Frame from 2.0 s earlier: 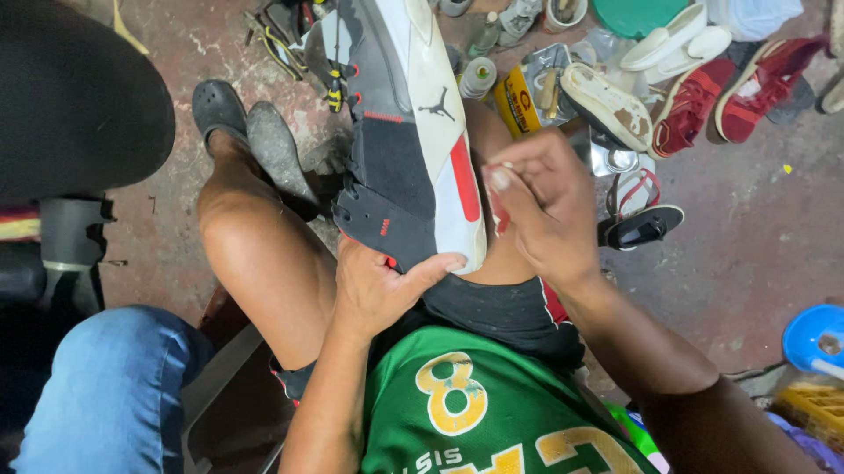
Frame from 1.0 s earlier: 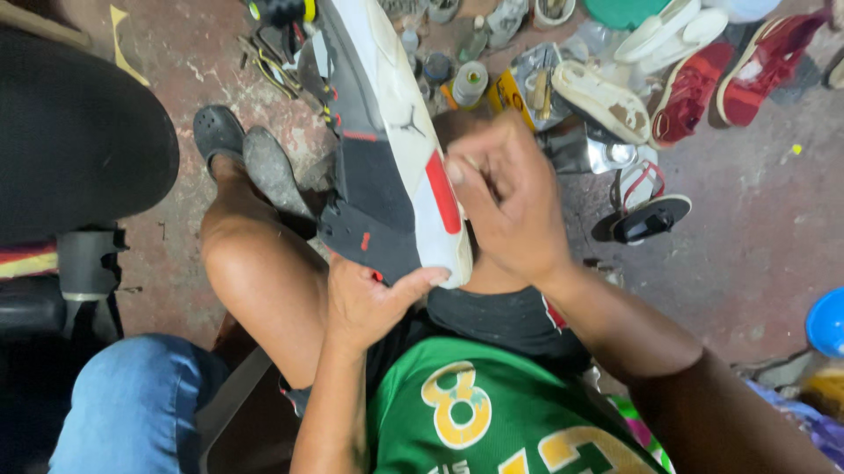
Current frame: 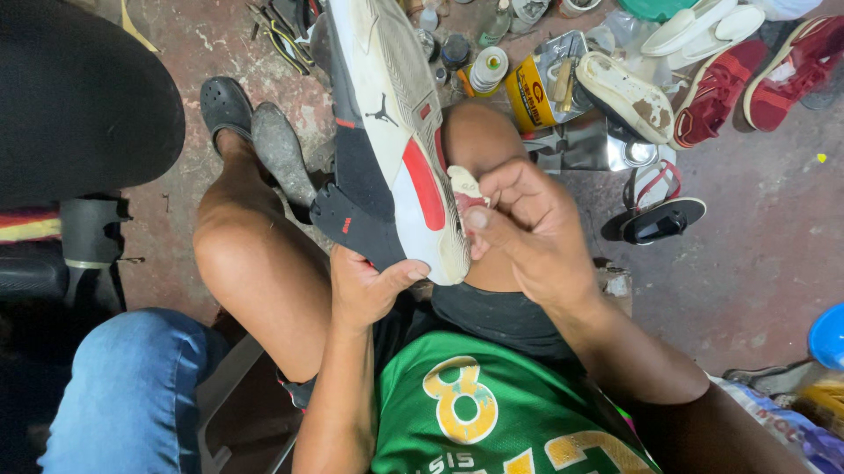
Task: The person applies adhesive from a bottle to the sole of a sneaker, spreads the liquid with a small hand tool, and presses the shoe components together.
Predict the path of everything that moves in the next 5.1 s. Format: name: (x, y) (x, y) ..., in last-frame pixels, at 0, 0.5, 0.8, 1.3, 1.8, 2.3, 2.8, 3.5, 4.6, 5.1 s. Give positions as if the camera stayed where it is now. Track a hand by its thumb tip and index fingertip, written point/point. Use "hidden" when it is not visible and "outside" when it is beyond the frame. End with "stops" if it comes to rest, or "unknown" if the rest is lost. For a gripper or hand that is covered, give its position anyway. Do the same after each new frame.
black and white Jordan sneaker: (385, 129) (396, 133) (395, 129) (399, 125) (390, 121) (413, 129) (414, 136) (406, 127) (411, 129) (381, 156)
small red sandpaper piece: (468, 194) (479, 197) (477, 189) (462, 144) (494, 148) (502, 198) (501, 193) (494, 149) (493, 123) (533, 179)
left hand: (425, 266)/(410, 231) (447, 270)/(425, 234) (447, 269)/(427, 233) (444, 267)/(424, 231) (435, 263)/(417, 231) (456, 268)/(428, 222) (460, 274)/(431, 229) (449, 272)/(428, 229) (451, 272)/(433, 237) (333, 278)/(359, 195)
right hand: (479, 210)/(484, 201) (481, 211)/(495, 209) (477, 203)/(491, 199) (460, 158)/(480, 147) (492, 165)/(494, 126) (482, 229)/(483, 175) (488, 234)/(480, 179) (470, 178)/(478, 129) (470, 148)/(477, 95) (536, 184)/(522, 160)

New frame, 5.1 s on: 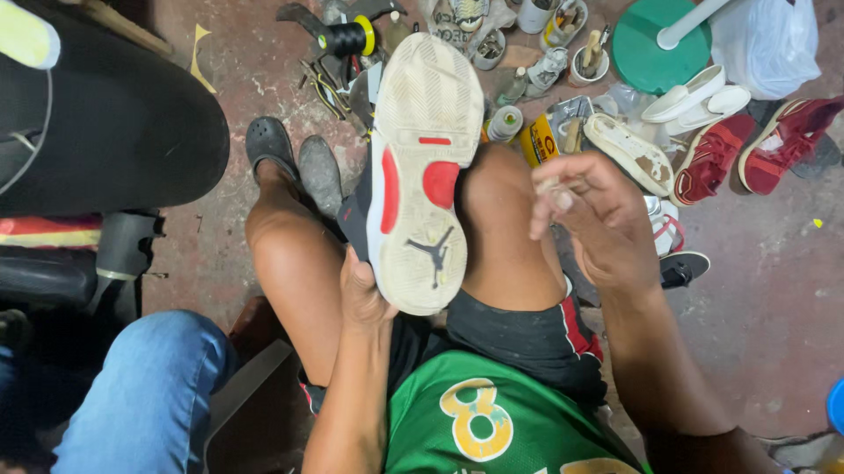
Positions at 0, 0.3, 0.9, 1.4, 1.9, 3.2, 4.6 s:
black and white Jordan sneaker: (417, 171) (416, 177) (403, 195) (370, 209) (380, 230) (485, 390) (460, 319)
small red sandpaper piece: (554, 194) (553, 220) (499, 305) (495, 269) (546, 227) (497, 211) (468, 254)
left hand: (366, 274)/(391, 207) (367, 279)/(390, 207) (355, 308)/(392, 224) (431, 331)/(415, 279) (514, 352)/(492, 315) (356, 357)/(417, 283) (432, 307)/(444, 270)
right hand: (557, 197)/(544, 177) (548, 233)/(545, 231) (508, 300)/(492, 300) (502, 259)/(490, 262) (559, 231)/(530, 227) (502, 216)/(493, 221) (461, 260)/(478, 257)

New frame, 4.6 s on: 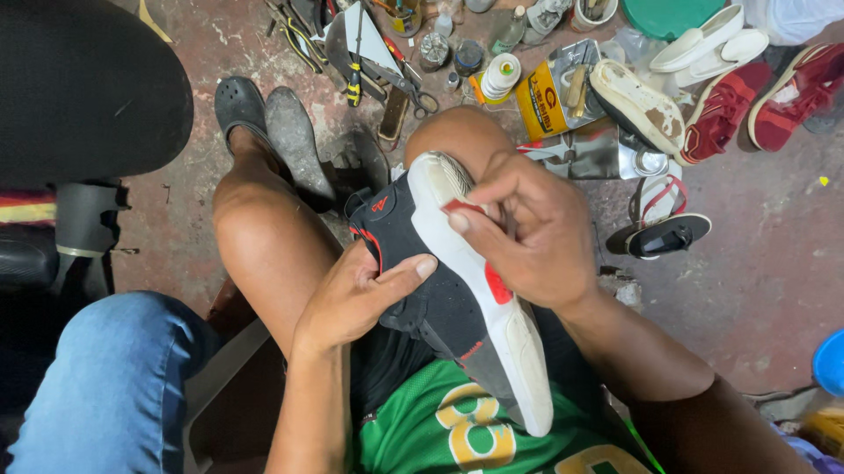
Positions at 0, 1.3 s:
black and white Jordan sneaker: (455, 283) (430, 295)
small red sandpaper piece: (463, 209) (495, 248)
left hand: (424, 270)/(437, 231) (363, 256)/(391, 211)
right hand: (455, 216)/(473, 213) (488, 259)/(499, 250)

